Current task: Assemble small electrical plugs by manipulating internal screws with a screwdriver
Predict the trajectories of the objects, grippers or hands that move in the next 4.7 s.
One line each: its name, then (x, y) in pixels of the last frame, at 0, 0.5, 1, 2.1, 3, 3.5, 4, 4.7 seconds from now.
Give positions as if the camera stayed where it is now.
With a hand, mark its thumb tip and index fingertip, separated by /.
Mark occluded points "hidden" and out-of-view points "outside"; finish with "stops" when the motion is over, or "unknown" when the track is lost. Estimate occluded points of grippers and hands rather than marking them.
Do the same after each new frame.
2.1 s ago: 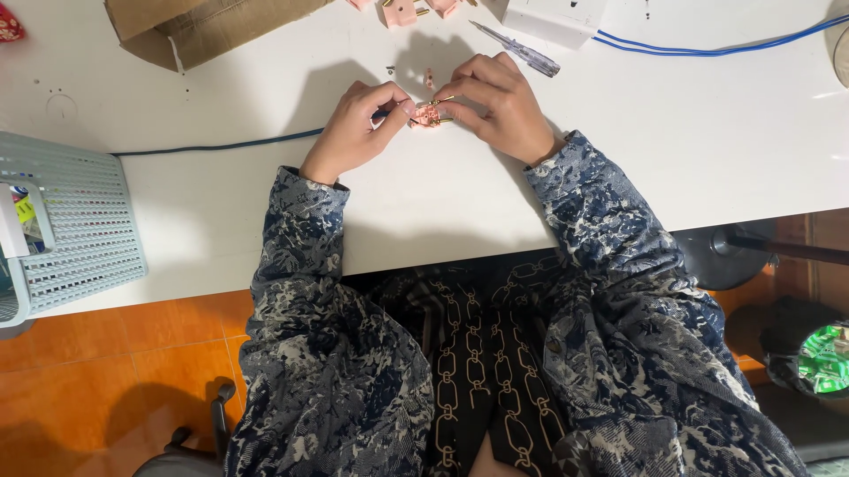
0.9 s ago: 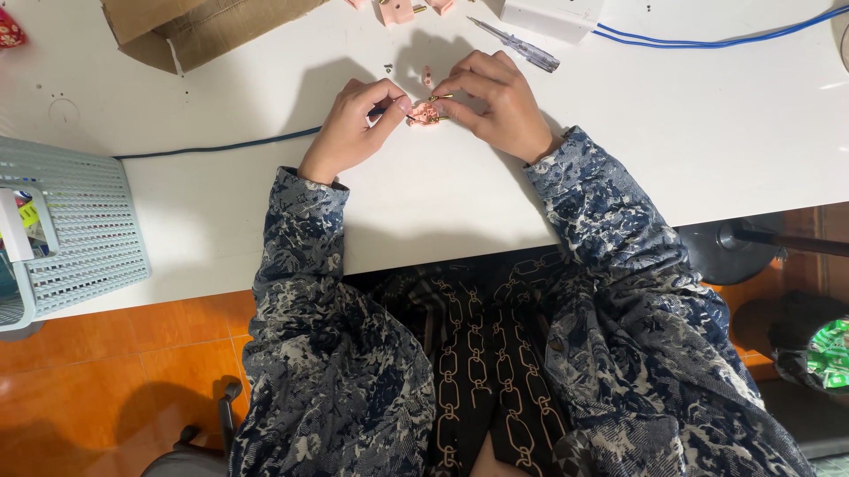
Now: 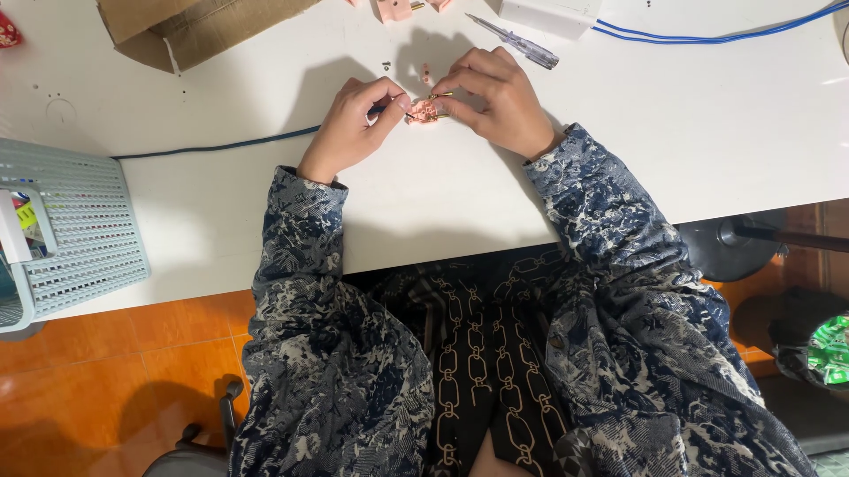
left hand: (405, 100)/(400, 112) (416, 112)/(416, 109) (417, 107)/(420, 108) (409, 101)/(402, 110) (411, 101)/(404, 117) stops
right hand: (433, 107)/(434, 90) (430, 110)/(425, 101) (425, 110)/(418, 99) (440, 99)/(442, 90) (437, 107)/(437, 90) (437, 108)/(436, 92) (436, 110)/(436, 95) (430, 115)/(432, 100)

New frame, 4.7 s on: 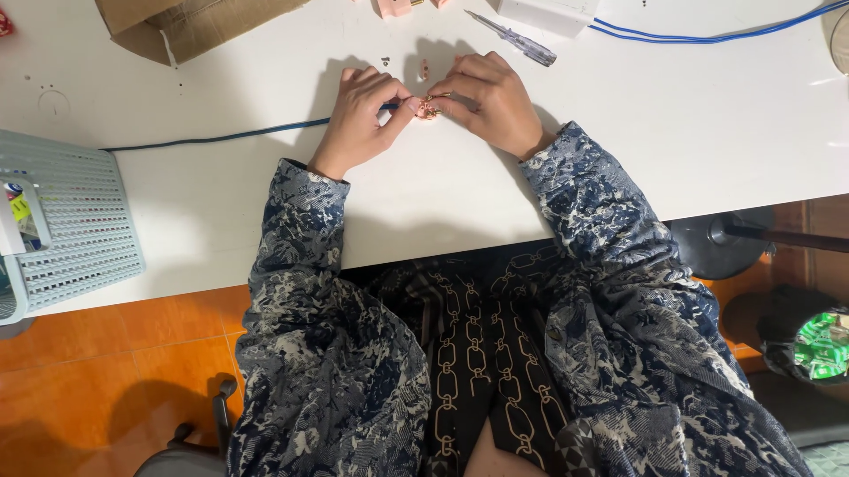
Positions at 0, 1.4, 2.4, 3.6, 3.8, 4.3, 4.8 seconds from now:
left hand: (417, 101)/(402, 113) (414, 123)/(414, 101) stops
right hand: (429, 108)/(430, 93) (447, 103)/(426, 95) (441, 104)/(436, 99) (424, 103)/(435, 90) stops

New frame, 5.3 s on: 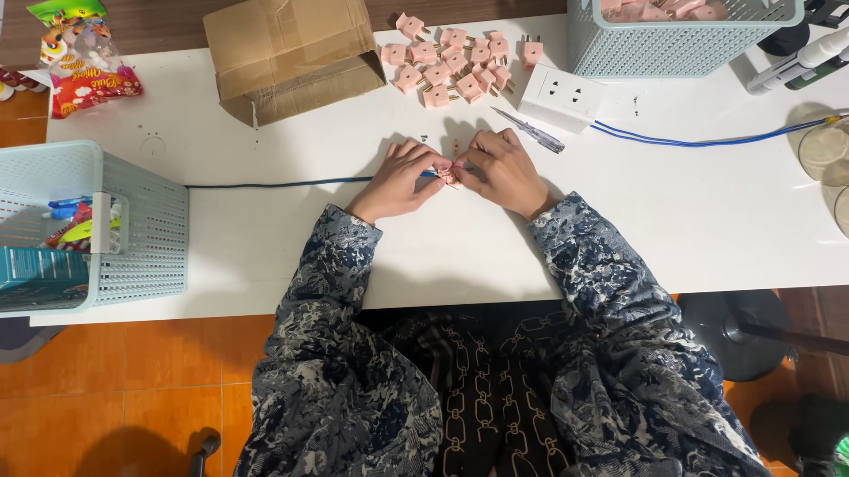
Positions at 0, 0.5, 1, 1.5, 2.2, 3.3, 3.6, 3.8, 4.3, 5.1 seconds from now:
right hand: (454, 169)/(462, 163) (454, 170)/(462, 165) (456, 172)/(462, 166) (455, 172)/(465, 166) (469, 188)/(469, 177) (461, 175)/(460, 169) (461, 177)/(462, 169) (460, 178)/(462, 171) (462, 182)/(464, 178) (465, 188)/(461, 179)

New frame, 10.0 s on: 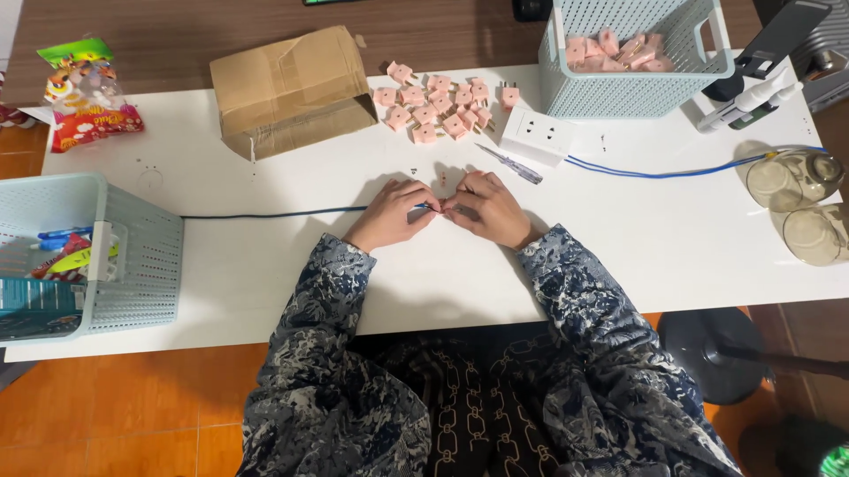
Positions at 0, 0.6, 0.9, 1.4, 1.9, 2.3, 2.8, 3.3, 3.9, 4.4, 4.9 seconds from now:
left hand: (432, 215)/(436, 210) (432, 216)/(436, 210) (432, 216)/(436, 209) (431, 217)/(438, 196) (431, 218)/(438, 193) (462, 234)/(456, 189) (511, 304)/(530, 269) (431, 346)/(453, 329) (505, 433)/(561, 420) (447, 455)/(513, 455) (419, 463)/(520, 454)
right hand: (446, 213)/(448, 205) (447, 214)/(449, 206) (444, 212)/(449, 206) (442, 214)/(447, 204) (443, 212)/(447, 205) (450, 206)/(453, 186) (448, 201)/(448, 188) (449, 201)/(447, 186) (453, 193)/(450, 180) (458, 196)/(456, 185) (458, 193)/(460, 183)

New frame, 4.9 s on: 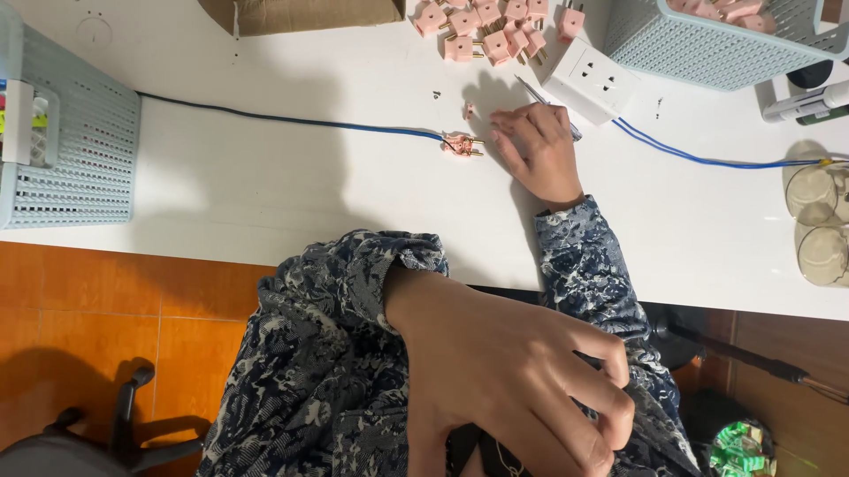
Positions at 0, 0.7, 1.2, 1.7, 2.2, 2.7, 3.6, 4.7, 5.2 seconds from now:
clear-handled tester screwdriver: (541, 102) (541, 102) (525, 107) (541, 70) (502, 106) (497, 114) (476, 119) (489, 115) (519, 110)
small pink cord clamp: (470, 110) (470, 110) (450, 107) (461, 135) hidden hidden hidden hidden hidden
left hand: outside (474, 108)/(480, 85) (451, 120)/(454, 102) (459, 148)/(464, 129) (464, 148)/(449, 135) (464, 150)/(454, 135) (468, 148)/(457, 138) (461, 149)/(454, 132) (451, 118)/(454, 105)
right hand: (491, 135)/(494, 122) (531, 107)/(536, 84) (534, 114)/(540, 114) (538, 69)/(543, 72) (508, 109)/(522, 63) (505, 114)/(505, 72) (468, 132)/(465, 96) (482, 121)/(486, 92) (499, 120)/(511, 100)

